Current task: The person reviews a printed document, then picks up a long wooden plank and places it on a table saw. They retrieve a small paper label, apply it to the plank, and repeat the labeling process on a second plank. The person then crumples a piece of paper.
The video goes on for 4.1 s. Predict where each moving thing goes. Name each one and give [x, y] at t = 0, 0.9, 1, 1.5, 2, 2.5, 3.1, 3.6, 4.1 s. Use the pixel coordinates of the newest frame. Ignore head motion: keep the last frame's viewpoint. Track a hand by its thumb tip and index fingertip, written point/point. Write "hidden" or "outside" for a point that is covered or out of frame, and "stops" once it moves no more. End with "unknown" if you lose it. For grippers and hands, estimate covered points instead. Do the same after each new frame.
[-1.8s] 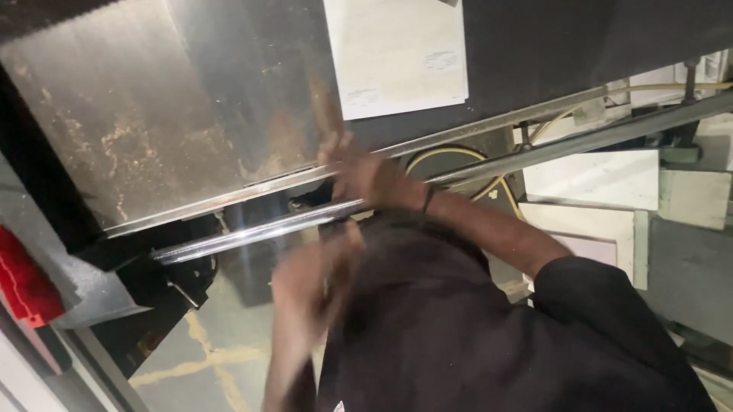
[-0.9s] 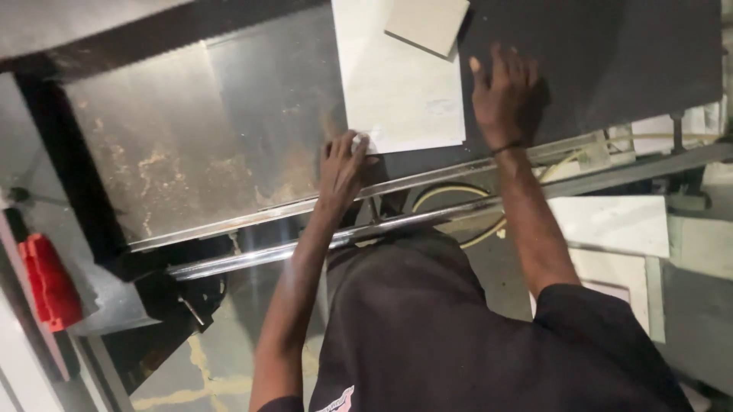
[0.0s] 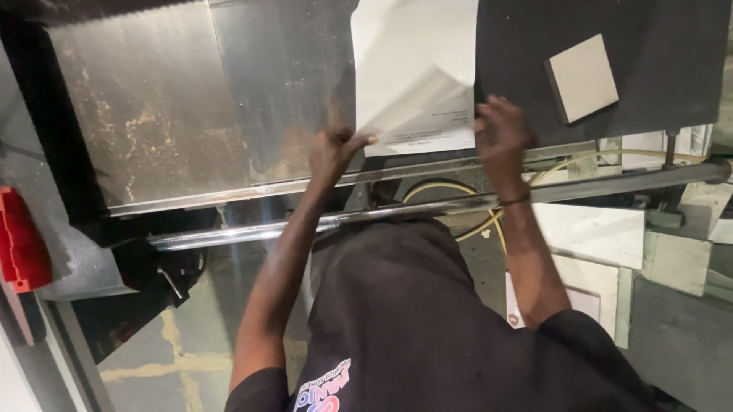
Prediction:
stapled white printed document: [416, 63] [410, 76] [410, 75] [410, 75] [408, 74] [410, 78] [409, 99] [405, 116] [404, 113]
left hand: [372, 136]/[360, 139] [229, 91]/[231, 90] [231, 90]/[231, 87] [233, 83]/[235, 82] [234, 79]/[234, 75] [244, 81]/[247, 79] [233, 98]/[225, 99] [218, 52]/[217, 56] [184, 83]/[189, 81]
right hand: [474, 118]/[481, 106] [434, 153]/[443, 126] stops

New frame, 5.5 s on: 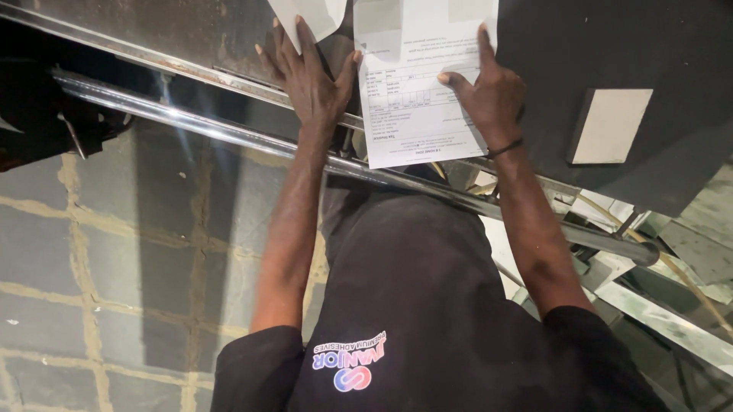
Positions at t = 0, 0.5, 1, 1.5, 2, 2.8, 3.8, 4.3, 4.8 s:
right hand: [436, 80]/[485, 22] [441, 85]/[500, 29] [444, 86]/[503, 30] [448, 86]/[504, 31] [452, 87]/[505, 34] [445, 85]/[504, 30] [451, 75]/[502, 31] [467, 69]/[498, 33] [506, 111]/[515, 90]

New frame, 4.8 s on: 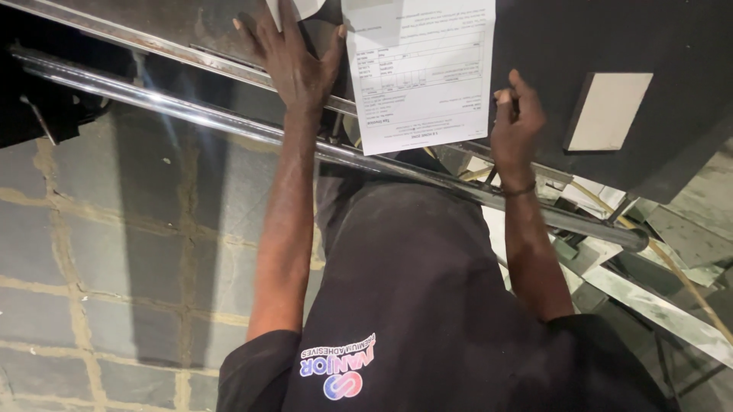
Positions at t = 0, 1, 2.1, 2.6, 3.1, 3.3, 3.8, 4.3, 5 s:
right hand: [501, 94]/[511, 72] [449, 146]/[464, 115] [476, 117]/[491, 99] [471, 119]/[489, 87] [471, 96]/[481, 70] [472, 94]/[482, 70] [471, 90]/[478, 69] [473, 90]/[479, 81] [465, 91]/[471, 86]

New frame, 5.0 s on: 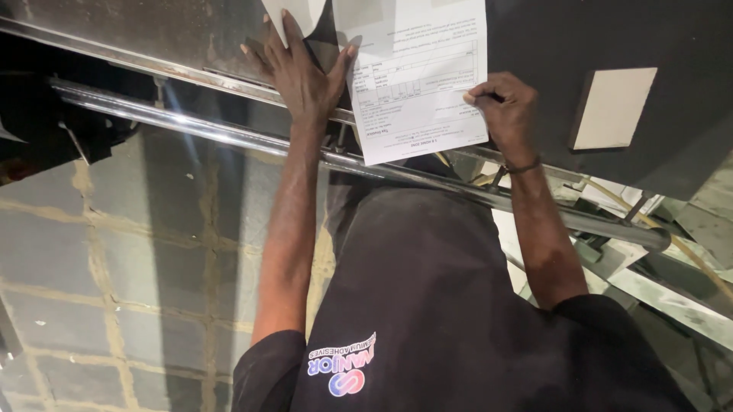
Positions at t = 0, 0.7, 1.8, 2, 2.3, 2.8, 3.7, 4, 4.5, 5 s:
stapled white printed document: [415, 66] [420, 52] [430, 40] [426, 38] [457, 35] [439, 52] stops
small beige board block: [614, 109] [614, 109] [614, 109] [610, 93] [607, 54] outside stops
aluminium rip fence with grey carriage: hidden outside outside outside outside outside outside [172, 96] [211, 98] [197, 97]
left hand: [358, 47]/[281, 8] [367, 29]/outside [364, 135]/[361, 132] [355, 138]/[371, 129] [418, 90]/[395, 32] outside [48, 215]/[49, 230] [179, 243]/[175, 250] [202, 243]/[186, 245] [191, 232]/[182, 241]
right hand: [469, 96]/[474, 92] [479, 80]/[484, 72] [534, 57]/[542, 48] [565, 85]/[634, 55] [554, 55]/[615, 15] [124, 105]/[135, 120] [168, 117]/[165, 124] [300, 149]/[296, 156] [348, 158]/[350, 168] [368, 161]/[369, 157]

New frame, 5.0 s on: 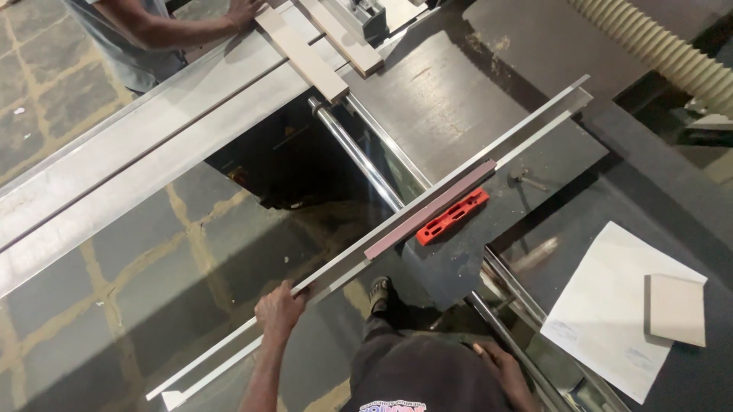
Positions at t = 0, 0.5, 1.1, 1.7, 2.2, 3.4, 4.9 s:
aluminium rip fence with grey carriage: [415, 222] [414, 221] [427, 213] [419, 218] [401, 207] [447, 200] [447, 200]
pink and green board strip: [431, 209] [431, 209] [431, 209] [431, 209] [431, 209] [444, 205] [507, 63]
left hand: [308, 288]/[291, 289] [305, 286]/[291, 282] [315, 280]/[298, 281] [306, 286]/[291, 284] [289, 288]/[270, 284] [394, 265]/[385, 255] [376, 261]/[379, 246]
right hand: [476, 347]/[473, 346] [485, 344]/[481, 341] [478, 323]/[475, 313] [483, 341]/[480, 338] [587, 334]/[588, 333] [492, 158]/[503, 149] [499, 66]/[511, 54]

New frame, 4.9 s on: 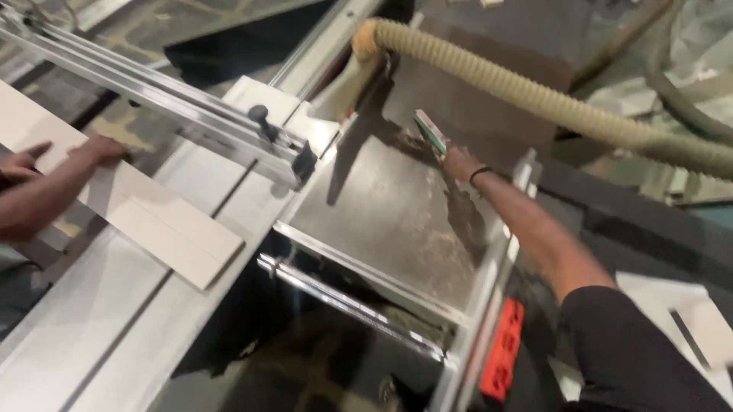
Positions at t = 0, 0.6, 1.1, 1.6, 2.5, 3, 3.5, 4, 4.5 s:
aluminium rip fence with grey carriage: [479, 320] [473, 329] [463, 343] stops
pink and green board strip: [444, 149] [595, 366] [520, 310] stops
left hand: [409, 402]/[400, 379] outside/[409, 398] [418, 394]/[408, 378] [411, 393]/[403, 378] [410, 399]/[404, 382] [411, 396]/[404, 380] [412, 400]/[407, 380] stops
right hand: [437, 153]/[440, 137] [586, 389]/[600, 365] [502, 331]/[519, 316] [492, 333]/[520, 300] [491, 338]/[513, 302] [492, 334]/[512, 299] [494, 335]/[516, 301] stops

